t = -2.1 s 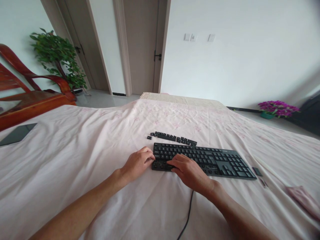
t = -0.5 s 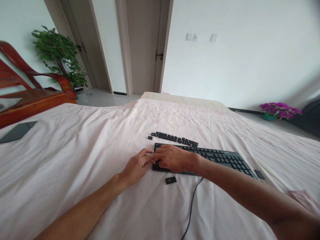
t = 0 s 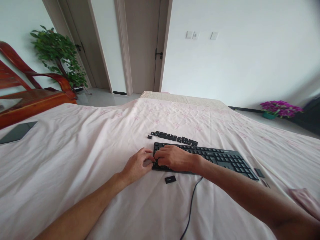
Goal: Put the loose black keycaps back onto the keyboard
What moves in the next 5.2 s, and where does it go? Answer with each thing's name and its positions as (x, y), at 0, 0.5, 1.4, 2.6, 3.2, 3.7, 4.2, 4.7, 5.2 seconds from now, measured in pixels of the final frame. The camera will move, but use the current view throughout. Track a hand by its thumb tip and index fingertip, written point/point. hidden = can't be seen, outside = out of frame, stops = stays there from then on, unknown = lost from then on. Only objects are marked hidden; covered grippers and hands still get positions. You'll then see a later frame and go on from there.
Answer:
wire keycap puller with black handle: (261, 175) (261, 175) hidden (176, 157) (177, 154) (207, 150) (297, 171) (290, 172) (281, 174)
left hand: (151, 163)/(155, 162) (155, 163)/(155, 160) (153, 158)/(154, 158) (151, 158)/(155, 159) (148, 158)/(155, 158) (151, 162)/(161, 161) (151, 166)/(166, 165) (146, 147)/(154, 144) (142, 143)/(146, 141)
right hand: (160, 165)/(162, 166) (284, 159)/(277, 153) unknown

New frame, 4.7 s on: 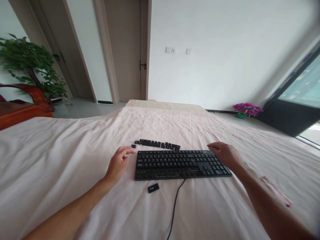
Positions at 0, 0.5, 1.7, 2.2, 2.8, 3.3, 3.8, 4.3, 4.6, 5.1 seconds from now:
wide black keycap: (154, 188) (154, 188) (142, 168) (142, 169) hidden hidden hidden (141, 168) hidden hidden
wire keycap puller with black handle: (248, 164) (240, 166) stops
left hand: (127, 158)/(135, 153) (123, 154)/(128, 151) (123, 154)/(129, 151) (123, 154)/(129, 151) (123, 153)/(129, 152) (123, 154)/(129, 153) (125, 156)/(130, 154) (127, 159)/(132, 157) stops
right hand: (211, 148)/(208, 147) (154, 180)/(149, 184) (141, 170)/(138, 168) (139, 172)/(138, 174) (140, 173)/(137, 174) (142, 173)/(139, 173) (141, 172)/(138, 173) (143, 169)/(139, 169) (142, 173)/(139, 173) (140, 173)/(138, 174)

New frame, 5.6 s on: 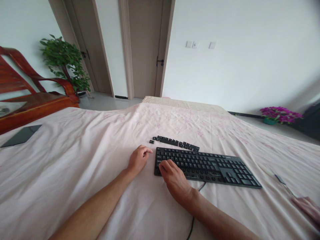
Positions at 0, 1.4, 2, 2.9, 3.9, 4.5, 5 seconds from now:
left hand: (146, 154)/(152, 153) (157, 163)/(155, 158) (157, 168)/(156, 161) (156, 171)/(158, 169) (157, 168)/(158, 165) (159, 169)/(160, 165) (161, 161)/(160, 162)
right hand: (164, 172)/(161, 173) (164, 172)/(163, 171) (172, 163)/(167, 160) (165, 172)/(163, 171) (165, 167)/(164, 167) (166, 167)/(163, 167) (168, 161)/(164, 161)

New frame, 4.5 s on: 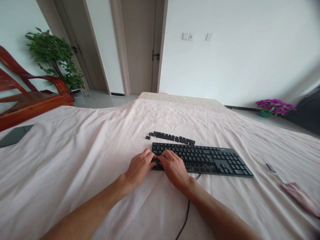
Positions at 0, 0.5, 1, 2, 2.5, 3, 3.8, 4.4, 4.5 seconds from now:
wide black keycap: (155, 160) (159, 156) (157, 159) (166, 149) (164, 150) (163, 150) hidden hidden hidden
left hand: (155, 163)/(155, 159) (157, 155)/(155, 156) (157, 154)/(153, 161) (149, 140)/(151, 136) (143, 143)/(145, 143) stops
right hand: (161, 161)/(159, 161) (163, 155)/(159, 155) (160, 160)/(155, 157) (168, 148)/(166, 147) (167, 150)/(164, 151) (166, 151)/(163, 152) (159, 162)/(157, 163) (159, 163)/(159, 167) (158, 163)/(158, 165)

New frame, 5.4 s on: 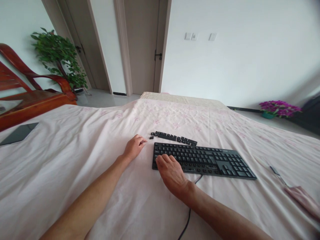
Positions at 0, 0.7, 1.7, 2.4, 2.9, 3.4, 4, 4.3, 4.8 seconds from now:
left hand: (144, 143)/(147, 143) (153, 164)/(161, 161) (154, 167)/(160, 162) (154, 167)/(160, 163) (153, 162)/(158, 159) (154, 161)/(157, 157) (157, 157)/(158, 157) (160, 157)/(161, 155) (157, 157)/(160, 154)
right hand: (161, 165)/(158, 167) (165, 165)/(158, 161) (169, 157)/(160, 154) (167, 164)/(160, 162) (163, 163)/(162, 160) (163, 160)/(161, 159) (167, 156)/(165, 160) stops

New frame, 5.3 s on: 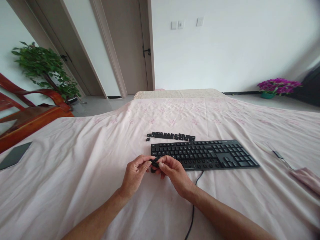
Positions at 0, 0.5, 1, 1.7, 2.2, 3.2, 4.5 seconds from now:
wide black keycap: (155, 163) (161, 154) (156, 162) (153, 162) (154, 161) (155, 162) hidden
left hand: (150, 161)/(154, 158) (146, 158)/(149, 156) (146, 162)/(150, 161) (150, 165)/(153, 162) (151, 164)/(153, 162) (152, 168)/(155, 165) (152, 171)/(158, 167)
right hand: (159, 163)/(159, 165) (165, 156)/(163, 153) (160, 165)/(155, 164) (158, 166)/(155, 165) (158, 165)/(155, 165) (160, 166)/(156, 168) (162, 167)/(159, 169)

